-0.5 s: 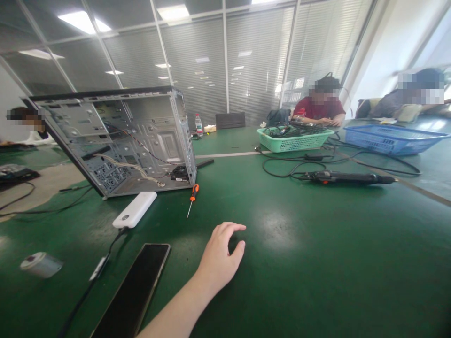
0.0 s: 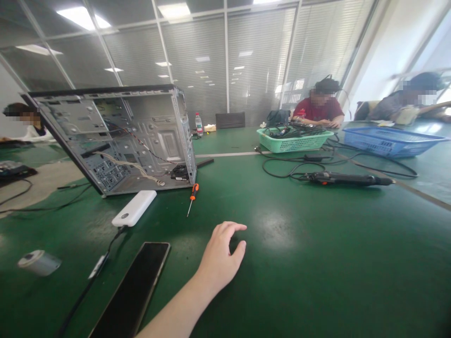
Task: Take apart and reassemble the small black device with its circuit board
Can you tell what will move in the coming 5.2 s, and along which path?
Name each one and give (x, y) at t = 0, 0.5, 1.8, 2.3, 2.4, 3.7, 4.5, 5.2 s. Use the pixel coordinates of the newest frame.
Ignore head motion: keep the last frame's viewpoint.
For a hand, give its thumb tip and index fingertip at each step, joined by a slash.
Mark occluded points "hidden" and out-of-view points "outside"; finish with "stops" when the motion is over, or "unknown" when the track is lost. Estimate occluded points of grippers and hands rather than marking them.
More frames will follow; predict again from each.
small black device casing: hidden hidden (261, 241) (258, 240) (257, 242) (262, 237) (259, 240) (237, 244)
green circuit board with display: hidden hidden (260, 229) hidden hidden (259, 240) (258, 233) (253, 236)
left hand: (241, 243)/(248, 231) (243, 243)/(247, 225) (253, 252)/(249, 222) (238, 224)/(239, 245) (233, 222)/(237, 252) (235, 247)/(249, 230) (247, 249)/(241, 230) (248, 252)/(242, 234)

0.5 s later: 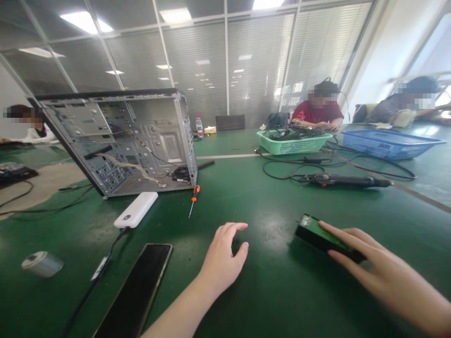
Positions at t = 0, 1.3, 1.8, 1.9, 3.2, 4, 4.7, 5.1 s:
small black device casing: hidden (263, 242) (260, 241) (258, 242) (263, 238) (260, 241) (238, 245) (239, 245)
green circuit board with display: hidden (261, 230) hidden hidden (260, 241) (259, 234) (255, 237) (249, 237)
left hand: (245, 244)/(249, 226) (254, 253)/(251, 223) (240, 225)/(240, 246) (235, 223)/(239, 253) (237, 248)/(250, 231) (248, 250)/(242, 231) (250, 253)/(243, 235) (251, 255)/(246, 236)

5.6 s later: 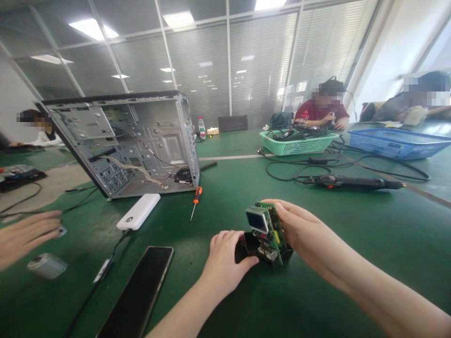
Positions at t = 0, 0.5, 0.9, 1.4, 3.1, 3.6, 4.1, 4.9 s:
small black device casing: (254, 247) (257, 245) (261, 250) (261, 249) (267, 245) (267, 246) (267, 244) (265, 230)
green circuit board with display: (268, 233) (288, 232) (267, 223) (266, 225) hidden hidden hidden hidden
left hand: (255, 259)/(249, 240) (254, 258)/(250, 239) (253, 258)/(249, 238) (253, 259)/(250, 238) (253, 257)/(249, 236) (254, 257)/(248, 236) (246, 251)/(251, 232) (245, 240)/(239, 221)
right hand: (270, 204)/(259, 208) (269, 215)/(256, 220) (266, 208)/(258, 213) (260, 215)/(264, 208) unknown

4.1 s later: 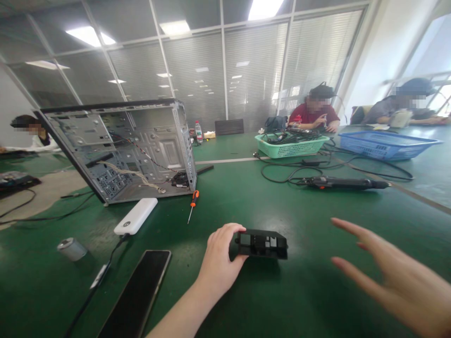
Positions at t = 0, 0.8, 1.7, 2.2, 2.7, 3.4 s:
small black device casing: (261, 244) (259, 230) (265, 240) (259, 237) stops
left hand: (241, 252)/(245, 233) (239, 241)/(234, 223) (237, 233)/(239, 241) (232, 229)/(233, 248) (234, 229)/(235, 244) (234, 232)/(238, 227)

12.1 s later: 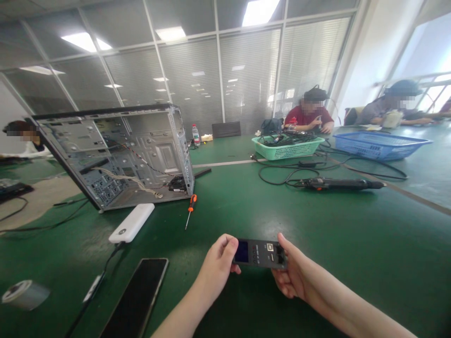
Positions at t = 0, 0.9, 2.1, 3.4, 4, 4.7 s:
small black device casing: (259, 253) (260, 251) (253, 254) (238, 260) (252, 257) (241, 257)
green circuit board with display: hidden (258, 250) (252, 240) (251, 253) (265, 238) (261, 247)
left hand: (238, 235)/(240, 251) (243, 264)/(248, 239) (241, 246)/(237, 230) (253, 271)/(247, 251) (251, 270)/(246, 252) (248, 270)/(247, 254)
right hand: (274, 235)/(275, 268) (274, 261)/(269, 239) (263, 259)/(265, 252) (246, 258)/(244, 251) (265, 216)/(258, 219) (263, 225)/(256, 232)

